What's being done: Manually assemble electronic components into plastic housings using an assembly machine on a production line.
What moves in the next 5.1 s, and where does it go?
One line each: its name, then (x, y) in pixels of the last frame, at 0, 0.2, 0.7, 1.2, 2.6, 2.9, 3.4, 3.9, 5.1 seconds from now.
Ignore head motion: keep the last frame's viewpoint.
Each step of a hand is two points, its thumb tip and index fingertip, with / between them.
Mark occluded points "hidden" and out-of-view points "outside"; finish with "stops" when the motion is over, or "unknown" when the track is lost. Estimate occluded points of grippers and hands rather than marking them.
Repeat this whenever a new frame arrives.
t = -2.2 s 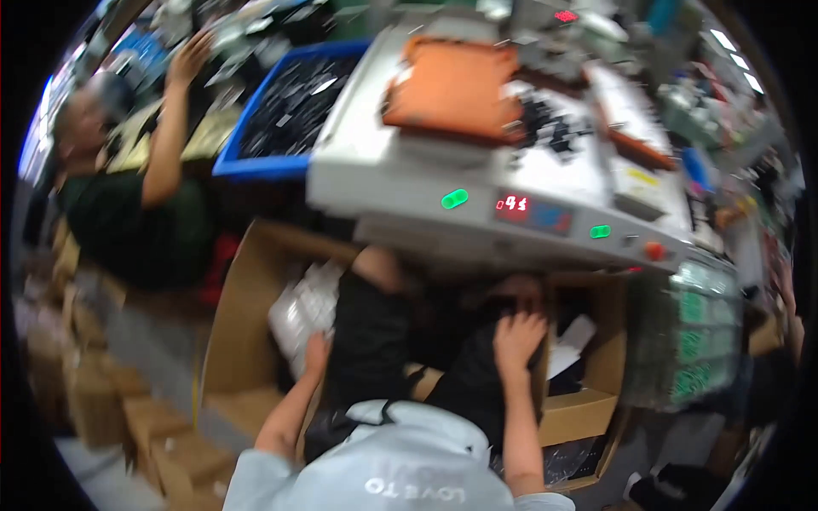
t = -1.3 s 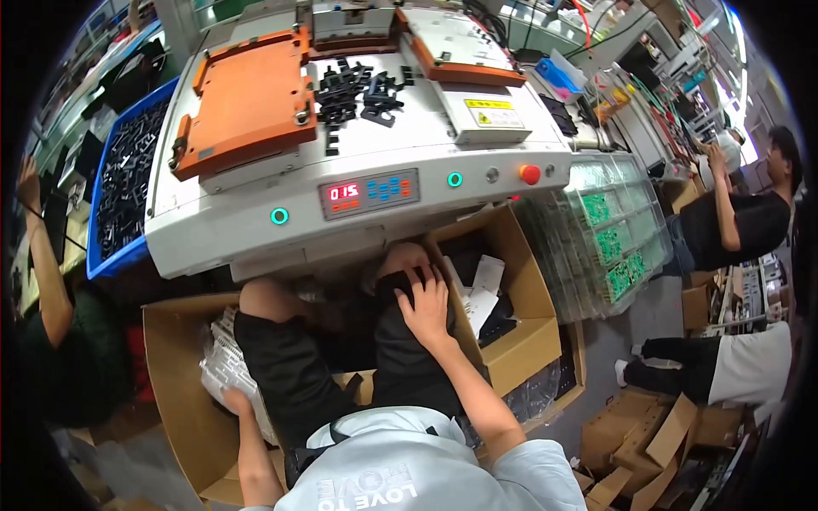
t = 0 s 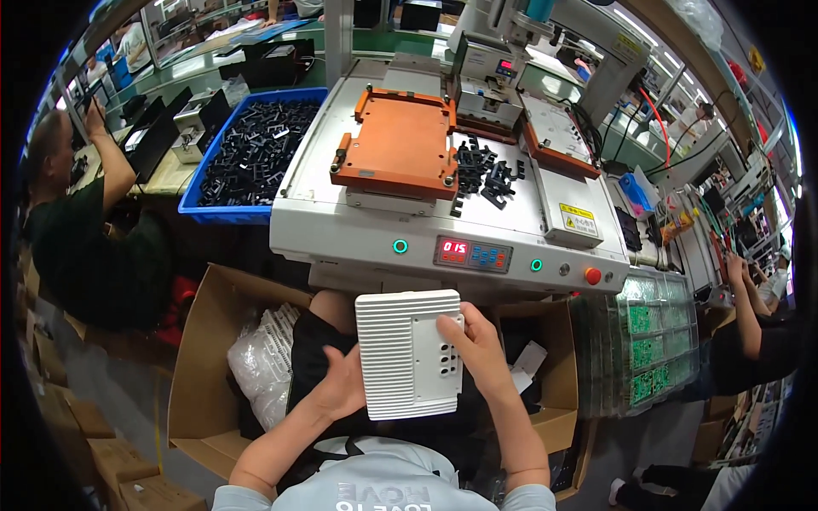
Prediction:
white ribbed plastic housing: (409, 354) (394, 350) (388, 349) (391, 333) (400, 364) (406, 372) (407, 381) (401, 384) (406, 371)
small black plastic clip: hidden hidden (499, 183) (440, 321) (436, 365) (441, 375) (442, 383) (436, 384) (442, 371)
flat white cover plate: hidden hidden hidden hidden hidden (528, 362) (521, 362) (526, 357) (481, 362)
left hand: (354, 347)/(389, 333) (375, 362)/(375, 331) (367, 360)/(369, 330) (385, 357)/(380, 328) (385, 374)/(381, 348) (389, 377)/(388, 354) (392, 387)/(393, 366) (389, 387)/(392, 369) (389, 369)/(392, 353)
right hand: (445, 322)/(437, 312) (484, 238)/(490, 232) (496, 200)/(497, 186) (451, 331)/(446, 311) (457, 362)/(455, 348) (505, 366)/(512, 357) (494, 353)/(494, 345) (500, 348)/(501, 347) (496, 361)/(490, 354)

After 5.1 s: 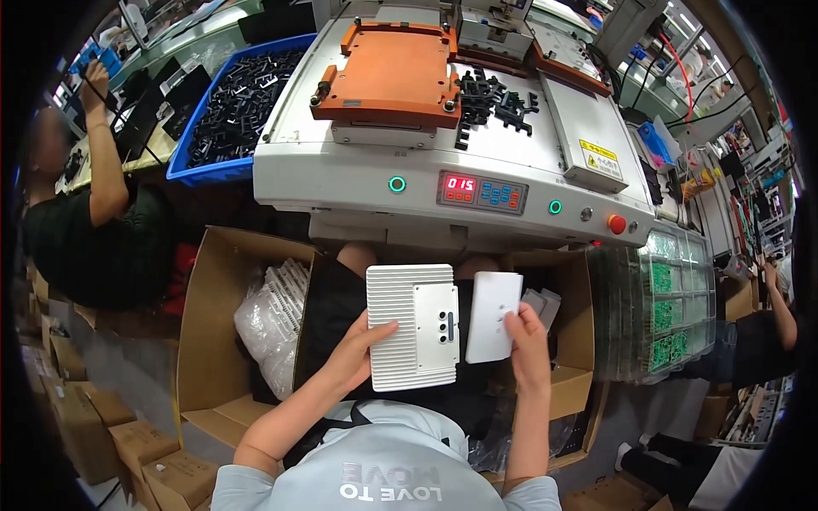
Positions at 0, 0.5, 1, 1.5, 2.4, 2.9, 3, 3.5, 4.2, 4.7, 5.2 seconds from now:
white ribbed plastic housing: (412, 326) (411, 321) (373, 336) (396, 323) (389, 341) (390, 334) (390, 330) (393, 340) (389, 336) stops
flat white cover plate: (493, 316) (447, 321) (410, 350) hidden hidden hidden hidden hidden hidden hidden hidden
left hand: (393, 324)/(397, 305) (401, 324)/(406, 304) (357, 312)/(383, 310) (334, 339)/(355, 368) (380, 352)/(382, 333) (375, 338)/(377, 323) (375, 335)/(377, 323) (380, 354)/(386, 340) (376, 351)/(381, 336) (378, 353)/(383, 338) (379, 347)/(381, 326)
right hand: (509, 315)/(503, 307) (436, 332)/(467, 307) (433, 368)/(420, 343) (433, 340)/(424, 339) (430, 343)/(411, 348) (429, 344)/(414, 336) (427, 344)/(412, 336) (433, 351)/(422, 340) (427, 346)/(419, 337) (430, 349)/(428, 336) (429, 344)/(415, 338)

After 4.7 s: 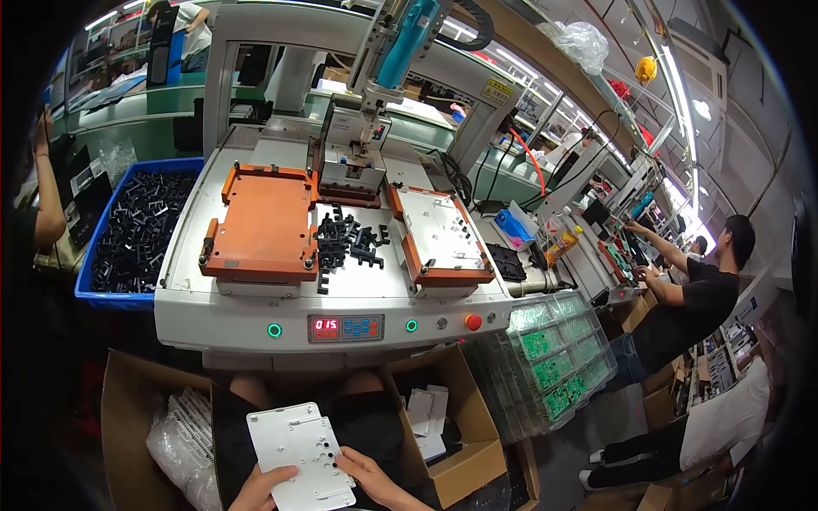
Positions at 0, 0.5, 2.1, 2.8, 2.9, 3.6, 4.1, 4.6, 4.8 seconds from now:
white ribbed plastic housing: (299, 457) (293, 457) (273, 212) (269, 212) (269, 211) (268, 212) (269, 210) (267, 202) (267, 202)
left hand: (292, 471)/(292, 458) (290, 466)/(287, 447) (295, 229)/(292, 213) (289, 226)/(287, 218) (289, 227)/(287, 218) (285, 224)/(277, 224) (283, 223)/(284, 213) (266, 347)/(269, 324) (278, 357)/(281, 329)
right hand: (336, 460)/(332, 449) (333, 457)/(320, 453) (316, 210)/(334, 219) (321, 174)/(315, 166) (322, 174)/(315, 169) (322, 194)/(327, 192) (308, 258)/(307, 249) (322, 397)/(315, 383) (329, 417)/(321, 405)

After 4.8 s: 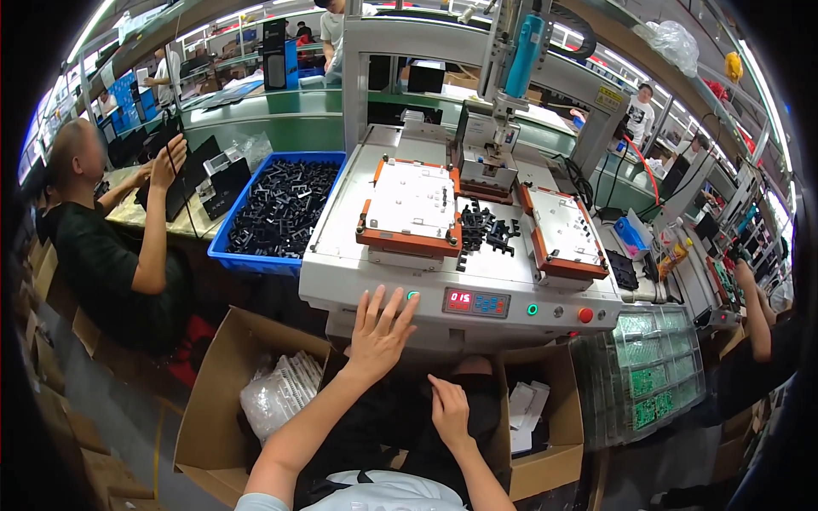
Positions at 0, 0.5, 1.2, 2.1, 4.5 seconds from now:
white plastic housing: (564, 227) (564, 227) (564, 227) (564, 227) (606, 265)
left hand: (407, 326)/(417, 300) (395, 319)/(408, 300) (291, 396)/(276, 382) (315, 375)/(300, 369) (332, 384)/(320, 380)
right hand: (437, 390)/(434, 378) (457, 405)/(454, 395) (614, 266)/(613, 263) (577, 201)/(580, 208) (638, 266)/(640, 272)

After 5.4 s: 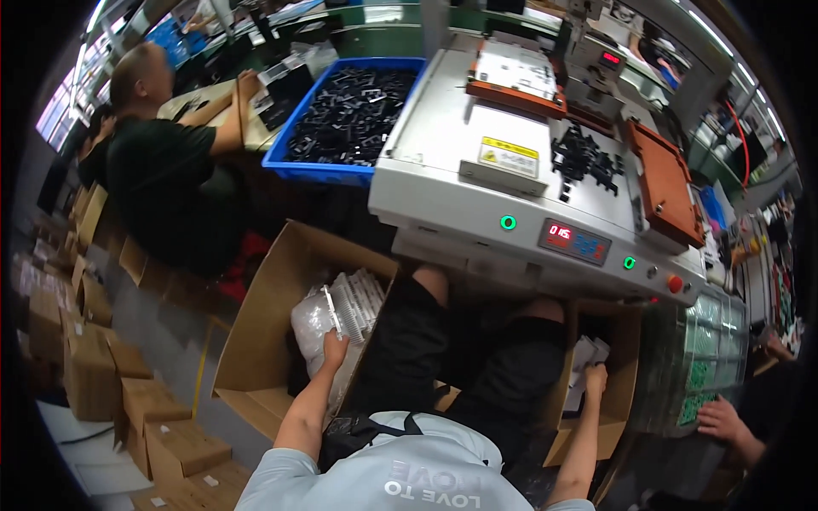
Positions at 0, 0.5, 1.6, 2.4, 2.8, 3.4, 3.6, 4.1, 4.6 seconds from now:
white ribbed plastic housing: (332, 313) (331, 306) (443, 347) (455, 329) (460, 329) (479, 324) (487, 330) (485, 331) (488, 339)
small black plastic clip: hidden hidden hidden hidden (608, 181) (530, 320) (528, 326) (538, 338) (532, 342)
left hand: (345, 337)/(335, 330) (325, 352)/(321, 336) (448, 362)/(452, 308) (435, 334)/(441, 318) (447, 336)/(451, 316) (476, 348)/(466, 312) (482, 355)/(469, 315) (483, 354)/(471, 320) (483, 361)/(475, 326)
right hand: (587, 363)/(594, 364) (573, 353)/(565, 347) (457, 385)/(433, 381) (605, 182)/(617, 161) (606, 185)/(612, 172) (530, 330)/(534, 319) (530, 336)/(535, 325) (537, 347)/(544, 339) (531, 349)/(542, 338)

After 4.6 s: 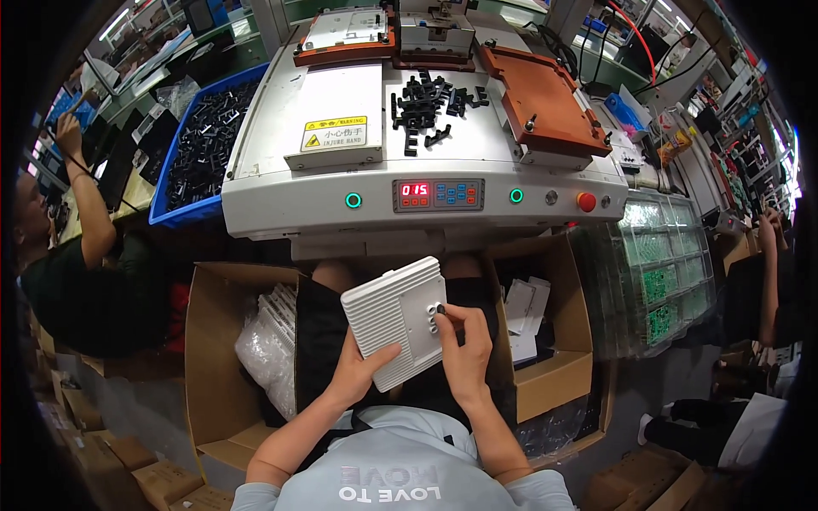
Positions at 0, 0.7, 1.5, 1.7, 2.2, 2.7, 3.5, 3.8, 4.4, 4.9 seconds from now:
white ribbed plastic housing: (395, 322) (396, 334) (405, 334) (396, 332) (376, 342) (404, 292) (544, 94) (549, 102) (543, 94) (543, 93)
small black plastic clip: (441, 312) (430, 327) hidden hidden hidden hidden hidden hidden hidden hidden
flat white cover plate: hidden (521, 294) (438, 331) (428, 329) (403, 344) hidden hidden hidden hidden hidden
left hand: (394, 346)/(379, 312) (383, 338)/(383, 320) (399, 343)/(396, 319) (393, 341)/(388, 316) (358, 328)/(369, 309) (344, 300)/(411, 321) (359, 323)/(387, 306) (497, 197)/(514, 174) (565, 127)/(557, 112) (565, 127)/(557, 106)
right hand: (442, 319)/(451, 304) (510, 297)/(534, 291) (445, 318)/(449, 307) (422, 320)/(446, 304) (423, 360)/(414, 338) (484, 317)/(491, 298) (573, 72)/(577, 92) (573, 86)/(581, 103) (566, 73)/(564, 72) (548, 63)/(545, 64)

